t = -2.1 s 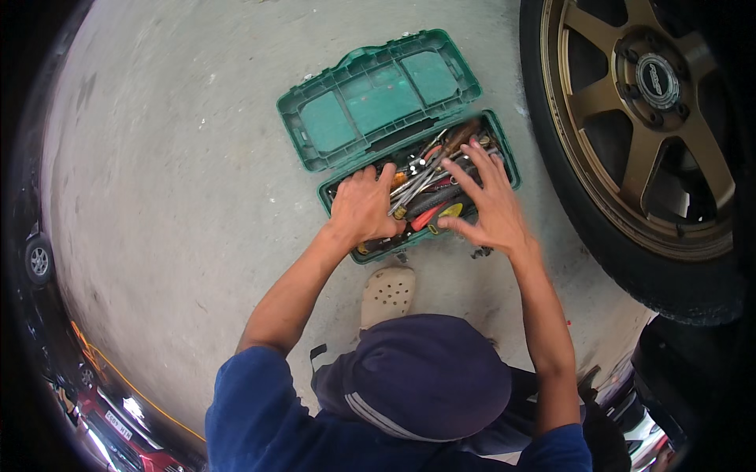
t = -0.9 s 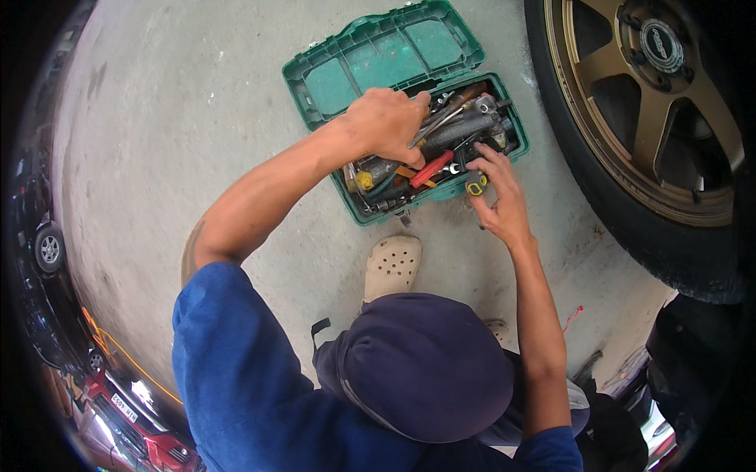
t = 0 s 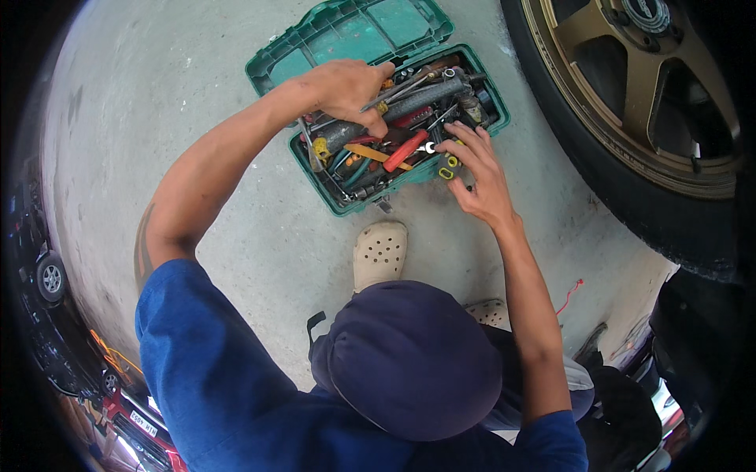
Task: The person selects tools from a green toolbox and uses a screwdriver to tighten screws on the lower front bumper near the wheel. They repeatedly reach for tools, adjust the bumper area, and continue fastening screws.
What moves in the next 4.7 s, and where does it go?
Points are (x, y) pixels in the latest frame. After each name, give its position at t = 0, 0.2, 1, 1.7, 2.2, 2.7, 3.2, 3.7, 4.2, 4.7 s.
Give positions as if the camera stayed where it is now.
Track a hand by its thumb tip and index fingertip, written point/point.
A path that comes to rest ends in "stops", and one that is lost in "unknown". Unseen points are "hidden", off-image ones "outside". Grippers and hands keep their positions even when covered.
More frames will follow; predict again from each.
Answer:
scraper with black and yellow handle: (449, 164) (449, 164) (433, 149) (479, 136) (495, 122) (503, 118) (442, 155) stops
bunch of assorted hand tools: (396, 104) (395, 102) (394, 101) (404, 101) (407, 103) (411, 116) (407, 127) (407, 140) stops
left hand: (377, 131)/(376, 82) (376, 130)/(375, 82) (359, 132)/(366, 76) (381, 135)/(380, 84) (380, 134)/(377, 87) (376, 153)/(376, 99) (387, 162)/(388, 99) (387, 182)/(396, 122) (383, 179)/(387, 124) (382, 178)/(389, 127)
right hand: (453, 177)/(443, 147) (453, 176)/(443, 146) (433, 179)/(423, 146) (467, 142)/(471, 118) (493, 131)/(492, 110) (499, 131)/(499, 110) (452, 126)/(450, 86) (427, 112)/(441, 103) (442, 119)/(449, 119) (444, 128)/(449, 125)

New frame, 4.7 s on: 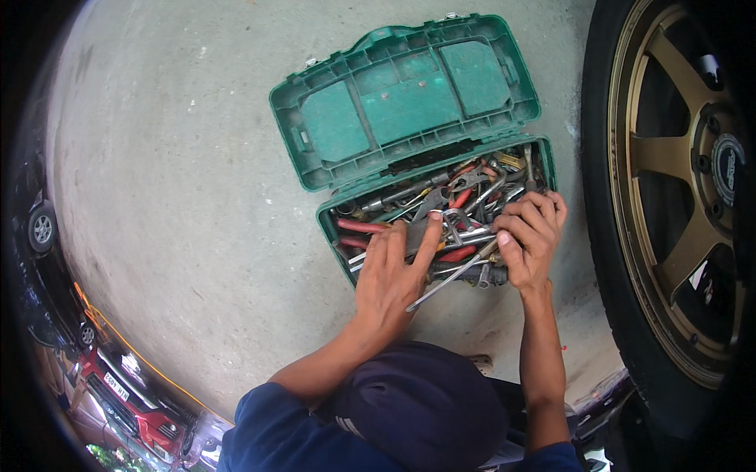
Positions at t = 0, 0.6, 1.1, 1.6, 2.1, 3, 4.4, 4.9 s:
screwdriver with dark grey handle: hidden hidden hidden hidden hidden hidden (545, 235) (576, 236)
bunch of assorted hand tools: (455, 245) (463, 241) (456, 238) (440, 227) (407, 216) (467, 222) (478, 226) (487, 226)
left hand: (414, 264)/(437, 218) (411, 270)/(436, 218) (413, 272)/(431, 217) (404, 269)/(400, 205) (477, 259)/(472, 211) (465, 255)/(475, 196) (440, 198)/(436, 159) (435, 226)/(457, 200)
right hand: (494, 236)/(499, 226) (494, 237)/(499, 228) (494, 213)/(491, 210) (458, 186)/(452, 190) (462, 190)/(466, 178) (483, 178)/(473, 172) (611, 219)/(609, 183) (592, 212)/(588, 199)

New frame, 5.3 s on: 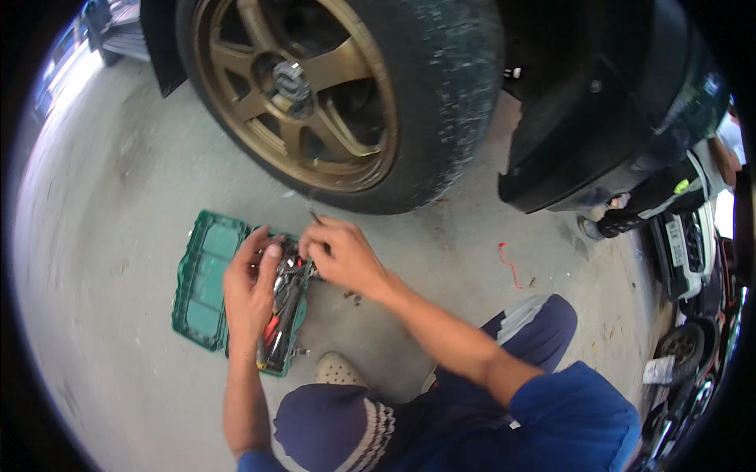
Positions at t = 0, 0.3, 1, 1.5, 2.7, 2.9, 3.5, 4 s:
screwdriver with dark grey handle: (319, 227) (483, 194) (488, 231) (487, 232) hidden hidden hidden hidden
left hand: (271, 248)/(274, 234) (484, 192)/(476, 191) (493, 172)/(492, 172) (493, 173)/(493, 171) (491, 171)/(491, 164) (485, 174)/(494, 165) (492, 181)/(503, 166) (487, 177)/(491, 169)
right hand: (318, 243)/(307, 247) (452, 224)/(444, 218) (477, 235)/(470, 222) (477, 234)/(470, 220) (454, 232)/(449, 217) (454, 229)/(451, 215) (460, 185)/(461, 177) (452, 229)/(452, 218)

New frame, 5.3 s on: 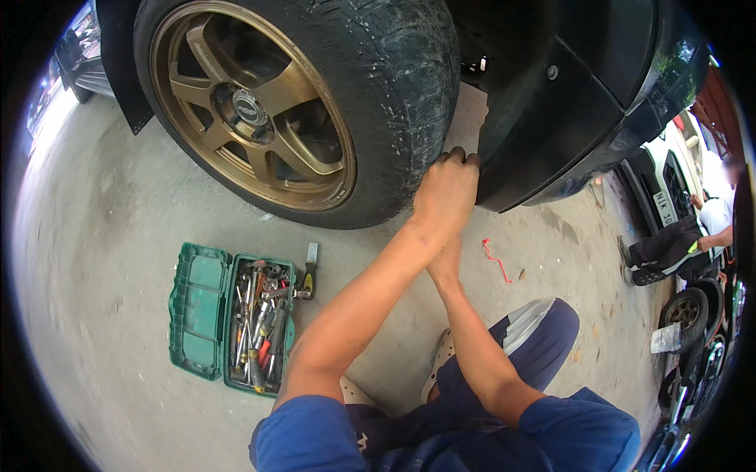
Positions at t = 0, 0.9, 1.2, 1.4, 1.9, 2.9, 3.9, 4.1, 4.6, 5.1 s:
screwdriver with dark grey handle: hidden (448, 250) (438, 248) (445, 247) (446, 247) (446, 247) (433, 210) (431, 204) (410, 217) (401, 217)
left hand: (462, 177)/(466, 167) (457, 179)/(466, 166) (464, 173)/(467, 169) (461, 180)/(464, 174) (462, 179)/(471, 170) (464, 179)/(468, 175) (446, 189)/(460, 168) (444, 177)/(453, 163) (432, 167)/(443, 154) (430, 167)/(432, 148)
right hand: (419, 225)/(425, 221) (435, 241)/(422, 239) (439, 235)/(428, 242) (430, 236)/(428, 239) (432, 188)/(439, 180) (442, 238)/(426, 242) (419, 213)/(425, 200) (413, 211)/(417, 205) (398, 221)/(401, 222) (419, 220)/(411, 233)

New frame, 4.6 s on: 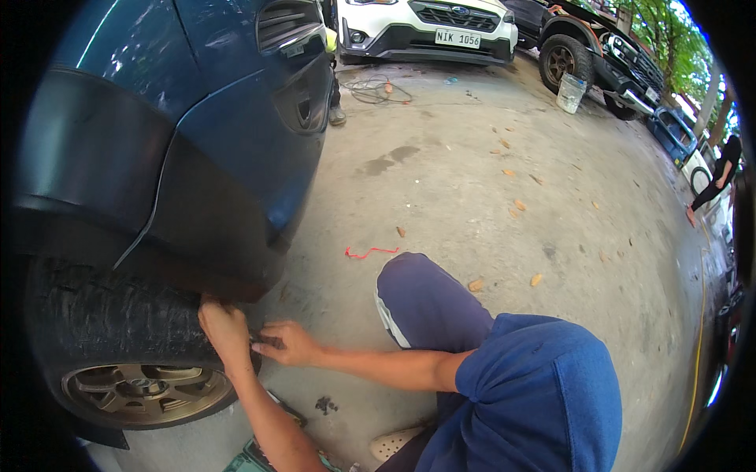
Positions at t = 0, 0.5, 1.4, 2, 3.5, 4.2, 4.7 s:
screwdriver with dark grey handle: (256, 339) (246, 351) (274, 322) (278, 300) (266, 325) hidden hidden
left hand: (224, 303)/(220, 286) (227, 299)/(216, 285) (238, 296)/(237, 278) (247, 294)/(240, 271) (232, 298)/(231, 273) (274, 363)/(278, 348) (386, 463)/(395, 459)
right hand: (256, 347)/(262, 341) (245, 352)/(260, 354) (278, 332)/(277, 322) (275, 303)/(268, 296) (562, 356)/(558, 353) (575, 345)/(574, 344) (565, 350)/(566, 342)

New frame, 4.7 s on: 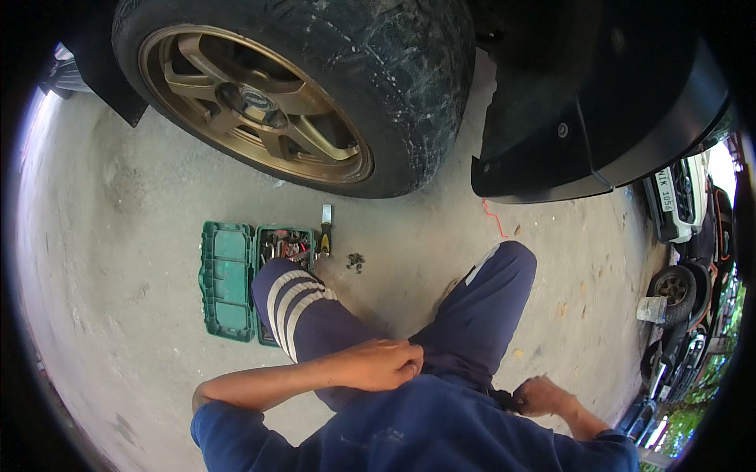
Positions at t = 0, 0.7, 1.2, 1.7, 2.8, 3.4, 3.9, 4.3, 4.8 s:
screwdriver with dark grey handle: hidden (357, 390) (362, 240) (417, 231) (448, 240) (448, 239) (453, 225) (461, 215) (467, 204)
left hand: (413, 370)/(411, 370) (369, 396)/(368, 389) (354, 271)/(378, 248) (478, 184)/(473, 179) (463, 172)/(466, 159) (468, 170)/(468, 163) (472, 172)/(467, 167) (475, 159)/(476, 152) (478, 152)/(473, 166)
right hand: (515, 409)/(517, 406) (420, 395)/(414, 386) (398, 399)/(399, 394) (425, 255)/(424, 247) (448, 229)/(433, 231) (452, 226)/(438, 234) (460, 217)/(440, 232) (469, 207)/(455, 232) (476, 194)/(461, 216)

